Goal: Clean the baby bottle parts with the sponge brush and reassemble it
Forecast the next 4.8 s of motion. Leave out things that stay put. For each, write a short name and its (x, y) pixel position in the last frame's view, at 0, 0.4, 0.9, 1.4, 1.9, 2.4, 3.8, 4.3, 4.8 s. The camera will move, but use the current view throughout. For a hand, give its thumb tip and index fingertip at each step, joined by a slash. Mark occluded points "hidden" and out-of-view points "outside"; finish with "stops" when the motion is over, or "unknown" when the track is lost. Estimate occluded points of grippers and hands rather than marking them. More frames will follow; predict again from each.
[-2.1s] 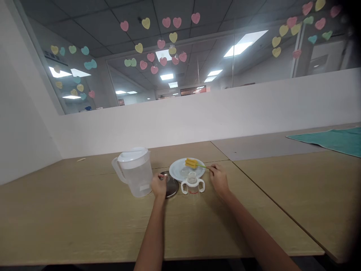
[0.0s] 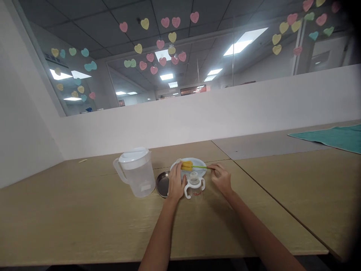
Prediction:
yellow sponge brush with green handle: (194, 167) (192, 167) (194, 171) (199, 162) (199, 166) (200, 165) (197, 172) (202, 165) (204, 162)
clear bottle cap: (180, 165) (179, 167) (179, 172) (163, 173) (166, 176) (163, 175) stops
left hand: (184, 175)/(181, 162) (183, 174)/(178, 162) (181, 170)/(182, 168) (164, 178)/(168, 169) (163, 182)/(166, 173) (181, 172)/(184, 169) unknown
right hand: (214, 170)/(206, 168) (213, 171)/(206, 170) (214, 171)/(209, 168) (217, 170)/(213, 170) (216, 172)/(212, 172) (217, 172)/(213, 171) (215, 173)/(210, 173) (216, 170)/(212, 171) (219, 169)/(215, 169)

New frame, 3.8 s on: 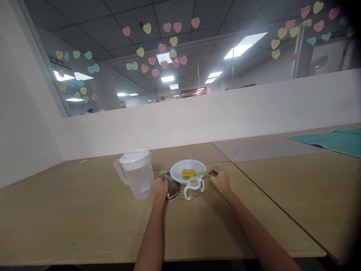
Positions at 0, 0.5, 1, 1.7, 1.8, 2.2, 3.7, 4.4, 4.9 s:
yellow sponge brush with green handle: (196, 173) (202, 166) (203, 164) (202, 165) (201, 165) (201, 165) (200, 166) (196, 167) (198, 170)
baby bottle with white handles: (195, 188) (195, 188) (195, 188) (195, 188) (195, 188) (195, 188) (197, 187) (172, 171) (174, 175)
white screw collar ring: hidden hidden (191, 175) (170, 173) (167, 175) (167, 179) (166, 186) stops

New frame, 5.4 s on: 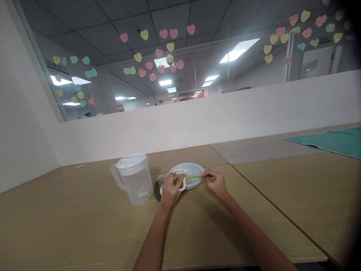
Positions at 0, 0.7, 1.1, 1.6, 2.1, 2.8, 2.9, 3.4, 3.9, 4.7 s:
yellow sponge brush with green handle: (188, 178) (215, 160) (206, 176) (209, 180) (211, 183) stops
baby bottle with white handles: (176, 183) (169, 175) (205, 194) (196, 191) (195, 193) stops
left hand: (181, 183)/(186, 174) (174, 175)/(164, 167) (212, 204)/(204, 185) (201, 194)/(194, 181) (168, 184)/(169, 184) (162, 188)/(166, 184) (161, 187)/(166, 184) (171, 187)/(172, 188) (164, 182)/(166, 182) (180, 179)/(181, 178)
right hand: (208, 176)/(203, 178) (228, 172)/(225, 167) (212, 185)/(209, 182) (206, 187)/(208, 188) (207, 176)/(207, 175) (207, 176)/(204, 172) (207, 177)/(204, 172) (206, 176)/(202, 172) stops

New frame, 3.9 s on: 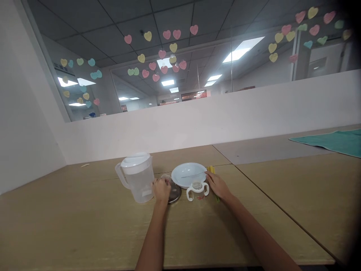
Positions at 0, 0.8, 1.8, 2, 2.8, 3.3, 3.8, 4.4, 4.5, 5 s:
thin wire straw brush: (194, 175) (196, 175) (185, 164) (182, 169) (181, 170) (182, 172) (178, 172) stops
left hand: (167, 181)/(168, 181) (183, 179)/(183, 177) (184, 180)/(187, 181) (184, 180)/(187, 179) (183, 178)/(186, 175) (183, 178)/(186, 176) (182, 177)/(185, 176) stops
right hand: (207, 175)/(204, 173) (207, 174)/(204, 175) (193, 148)/(190, 156) (190, 149)/(189, 161) (180, 159)/(183, 168) (179, 159)/(183, 169) (176, 165)/(180, 177) (177, 168)/(180, 173) stops

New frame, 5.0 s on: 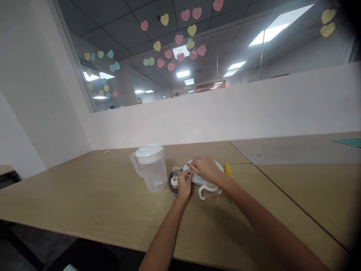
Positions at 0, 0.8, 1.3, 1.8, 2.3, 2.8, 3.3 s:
clear silicone nipple: (191, 170) (195, 171) (190, 169) (192, 172) (193, 168) (204, 165) (203, 155)
thin wire straw brush: (190, 167) (193, 161) (209, 150) (206, 169) (204, 170) (199, 172) (199, 172)
left hand: (193, 171)/(196, 172) (197, 172)/(199, 170) (191, 170)/(193, 169) (194, 172)/(195, 170) (194, 172)/(196, 172) (177, 169)/(179, 167) (177, 179)/(178, 173)
right hand: (189, 164)/(194, 169) (205, 144)/(210, 153) (225, 133)/(224, 141) (215, 158)/(215, 159) (194, 172)/(191, 171) (207, 168)/(205, 171) (205, 155)/(202, 157)

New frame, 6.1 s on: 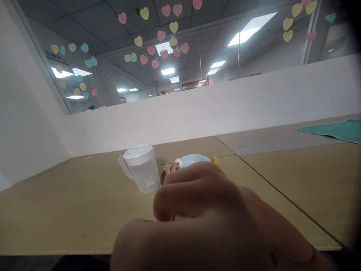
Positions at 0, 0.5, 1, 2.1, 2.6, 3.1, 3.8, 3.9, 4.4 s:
white screw collar ring: (178, 163) (179, 163) hidden (193, 168) (206, 171) (201, 174) (200, 176) stops
clear silicone nipple: hidden hidden hidden (196, 164) (208, 168) (201, 170) stops

